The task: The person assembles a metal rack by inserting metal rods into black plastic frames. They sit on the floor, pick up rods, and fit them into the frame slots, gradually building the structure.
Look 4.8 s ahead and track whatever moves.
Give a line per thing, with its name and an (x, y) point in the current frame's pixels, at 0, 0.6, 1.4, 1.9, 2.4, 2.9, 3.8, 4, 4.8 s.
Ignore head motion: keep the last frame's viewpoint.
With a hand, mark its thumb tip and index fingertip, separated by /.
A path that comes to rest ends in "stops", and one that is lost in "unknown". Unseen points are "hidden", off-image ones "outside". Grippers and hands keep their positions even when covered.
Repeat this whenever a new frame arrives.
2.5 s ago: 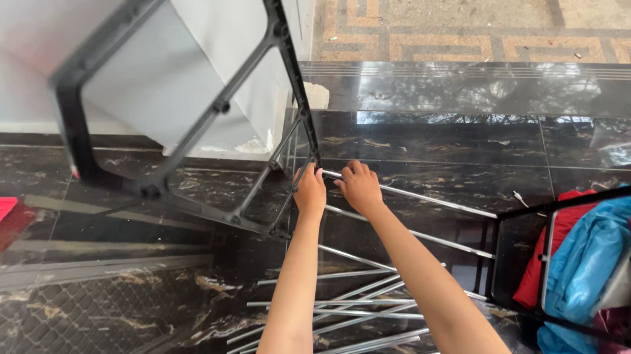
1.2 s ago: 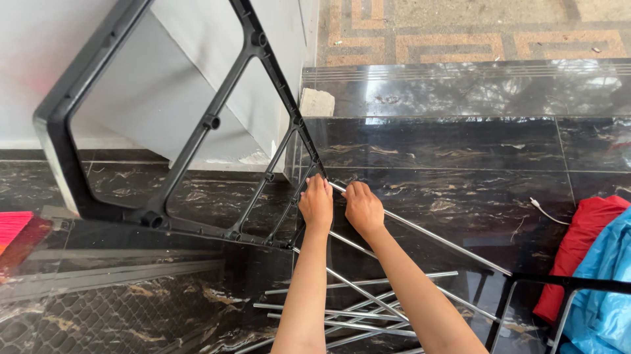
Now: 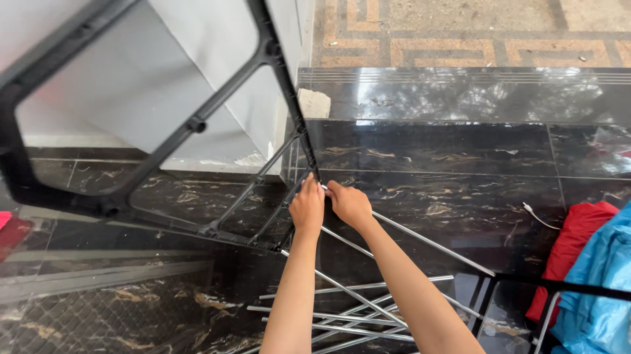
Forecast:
black plastic ladder frame: (199, 128) (199, 122) (201, 109) (207, 114) (226, 161) (281, 119) (253, 191) (325, 196) (352, 289)
black plastic ladder frame: (552, 313) (549, 314) (555, 318) (560, 320) (569, 323) (611, 322) (607, 341) outside outside
silver metal rod: (409, 232) (408, 237) (410, 248) (407, 257) (414, 258) (441, 256) (433, 254) (428, 265) (428, 265)
silver metal rod: (402, 271) (399, 277) (382, 280) (373, 296) (379, 291) (411, 291) (427, 296) (427, 315) (427, 315)
silver metal rod: (363, 299) (358, 304) (349, 311) (339, 316) (353, 318) (387, 333) (402, 334) outside outside
left hand: (319, 185)/(313, 178) (319, 186)/(313, 177) (321, 189)/(316, 180) (323, 189)/(317, 180) (330, 193)/(328, 190) (332, 196)/(326, 198) (297, 215)/(293, 210) (288, 227)/(284, 217) (250, 238)/(238, 220)
right hand: (329, 191)/(332, 191) (329, 193)/(331, 193) (330, 196)/(334, 196) (330, 198)/(338, 209) (338, 203)/(342, 208) (346, 214)/(351, 212) (341, 223)/(344, 220) (340, 226)/(345, 224) (414, 276)/(417, 240)

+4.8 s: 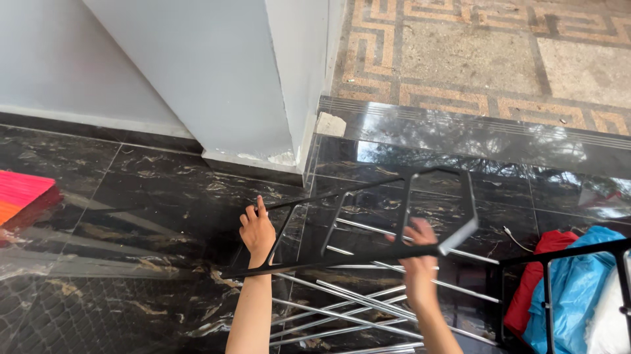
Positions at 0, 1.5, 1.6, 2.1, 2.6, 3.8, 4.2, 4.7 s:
black plastic ladder frame: (365, 221) (316, 238) (299, 245) stops
black plastic ladder frame: (572, 293) (572, 293) (572, 293) (572, 293) (572, 293) outside outside outside
silver metal rod: (416, 241) (416, 241) (416, 241) (416, 241) (416, 241) (490, 242) (388, 225) (353, 214)
silver metal rod: (409, 273) (409, 273) (409, 273) (409, 273) (409, 273) (522, 319) (399, 290) (357, 268)
silver metal rod: (399, 311) (399, 311) (399, 311) (399, 311) (399, 311) outside (387, 328) (334, 289)
left hand: (266, 215)/(259, 198) (319, 268)/(325, 259) (310, 263)/(316, 258) (365, 282)/(377, 270) (414, 291)/(423, 271) (477, 277)/(485, 270) (454, 305)/(453, 294) (451, 317)/(444, 308)
right hand: (407, 244)/(411, 222) (420, 241)/(425, 231) (415, 256)/(419, 239) (453, 307)/(450, 287) outside outside (587, 309)/(579, 300) (526, 287)/(521, 280)

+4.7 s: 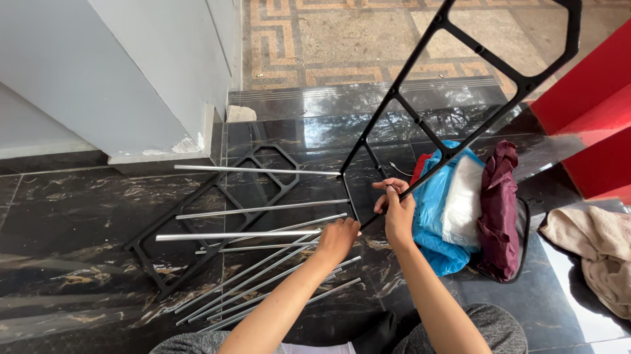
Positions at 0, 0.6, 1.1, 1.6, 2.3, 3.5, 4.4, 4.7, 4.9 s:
black plastic ladder frame: (454, 93) (413, 86) (397, 84) (427, 83) (374, 95) (378, 92) (416, 93) (391, 93) (393, 89)
silver metal rod: (258, 170) (254, 185) (256, 193) (275, 170) (283, 193) (291, 191) (286, 171) (296, 191) (294, 186)
silver metal rod: (264, 208) (266, 221) (272, 225) (284, 208) (287, 221) (300, 220) (287, 195) (298, 218) (297, 218)
silver metal rod: (256, 235) (256, 244) (258, 248) (272, 223) (284, 238) (293, 226) (288, 220) (292, 227) (291, 231)
left hand: (359, 235)/(353, 229) (356, 233)/(345, 232) (360, 230)/(347, 238) (347, 226)/(340, 224) (353, 228)/(347, 235) (363, 219)/(355, 225) (360, 222)/(351, 219) (361, 227)/(356, 221) (362, 227)/(355, 225)
right hand: (390, 187)/(386, 183) (376, 181)/(372, 178) (372, 184)/(367, 182) (378, 184)/(385, 177) (370, 190)/(372, 208) (382, 187)/(384, 204) (392, 182)/(388, 202) (389, 184)/(386, 204) (386, 185)/(385, 204)

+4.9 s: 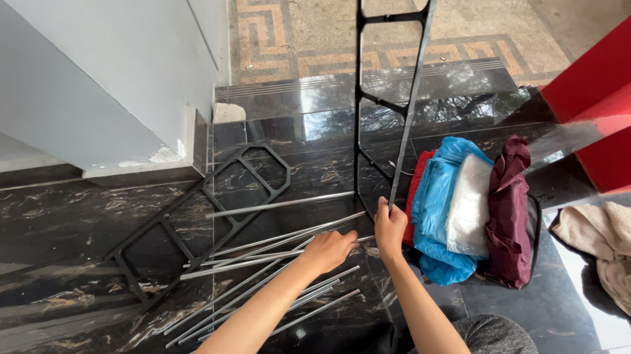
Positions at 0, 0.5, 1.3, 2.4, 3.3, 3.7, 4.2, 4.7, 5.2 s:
black plastic ladder frame: (388, 88) (423, 92) (405, 94) (441, 157) (445, 117) (469, 125) (477, 186) (488, 168) (481, 194)
silver metal rod: (281, 205) (287, 200) (282, 204) (310, 142) (251, 250) (250, 243) (263, 243) (268, 255) (265, 244)
silver metal rod: (286, 239) (305, 238) (291, 234) (265, 250) (276, 288) (279, 275) (284, 268) (309, 268) (306, 259)
silver metal rod: (278, 258) (241, 260) (270, 265) stops
left hand: (358, 245)/(350, 242) (311, 243)/(309, 247) (350, 222)/(349, 208) (348, 226)/(349, 223) (345, 220)/(344, 226) (330, 212)/(336, 200) (322, 207)/(315, 209) (329, 209)/(322, 219) (328, 212)/(317, 211)
right hand: (383, 198)/(382, 220) (411, 199)/(410, 220) (389, 207)/(390, 227) (363, 231)/(370, 234) (353, 230)/(358, 227) (355, 228)/(361, 225) (342, 199)/(343, 186) (339, 192)/(336, 195) (339, 188)/(338, 191)

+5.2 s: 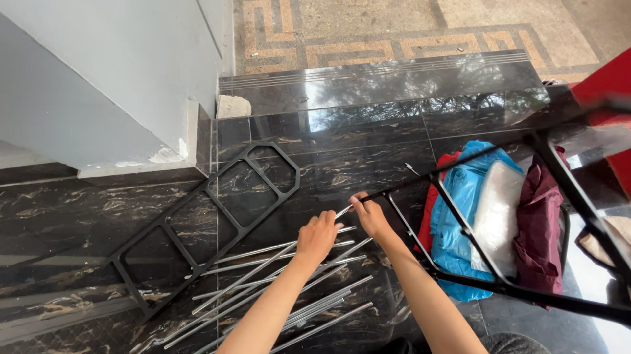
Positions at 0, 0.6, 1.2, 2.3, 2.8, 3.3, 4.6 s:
black plastic ladder frame: (513, 211) (516, 204) (507, 162) (414, 104) (215, 109) (158, 179) (209, 137)
silver metal rod: (274, 259) (283, 265) (284, 256) (327, 286) (365, 304) (361, 299) (360, 306)
silver metal rod: (317, 275) (323, 278) (318, 265) (380, 261) (395, 265) (404, 270) (412, 275)
left hand: (341, 225)/(329, 223) (343, 215)/(335, 226) (328, 199)/(323, 210) (268, 229)/(273, 225) (285, 244)/(288, 223) (299, 221)/(301, 223) (308, 227)/(306, 226)
right hand: (353, 198)/(351, 201) (359, 196)/(358, 202) (379, 235)/(384, 232) (326, 199)/(326, 210) (309, 217)/(313, 224) (317, 225)/(322, 231) (327, 230)/(331, 230)

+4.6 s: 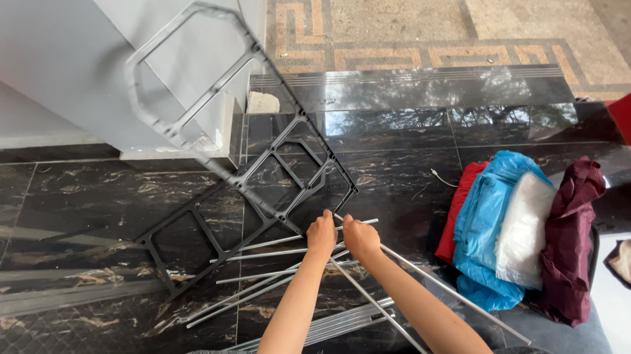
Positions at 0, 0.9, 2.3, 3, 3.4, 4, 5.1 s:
black plastic ladder frame: (242, 128) (184, 129) (157, 221) (192, 207) (223, 159) (211, 259) (190, 144)
silver metal rod: (377, 305) (354, 306) (374, 290) (400, 301) (426, 295) (402, 306) (389, 278)
silver metal rod: (432, 278) (432, 290) (391, 297) stops
left hand: (329, 223)/(327, 222) (297, 215)/(296, 215) (298, 246)/(291, 235) (318, 237)/(315, 235) (320, 235)/(318, 236) (327, 239)/(325, 235) (288, 249)/(285, 250)
right hand: (348, 227)/(352, 228) (363, 242)/(368, 239) (332, 267)/(333, 276) (329, 245)/(336, 255) (335, 249)/(342, 249) (333, 242)/(336, 256) (323, 288)/(308, 272)

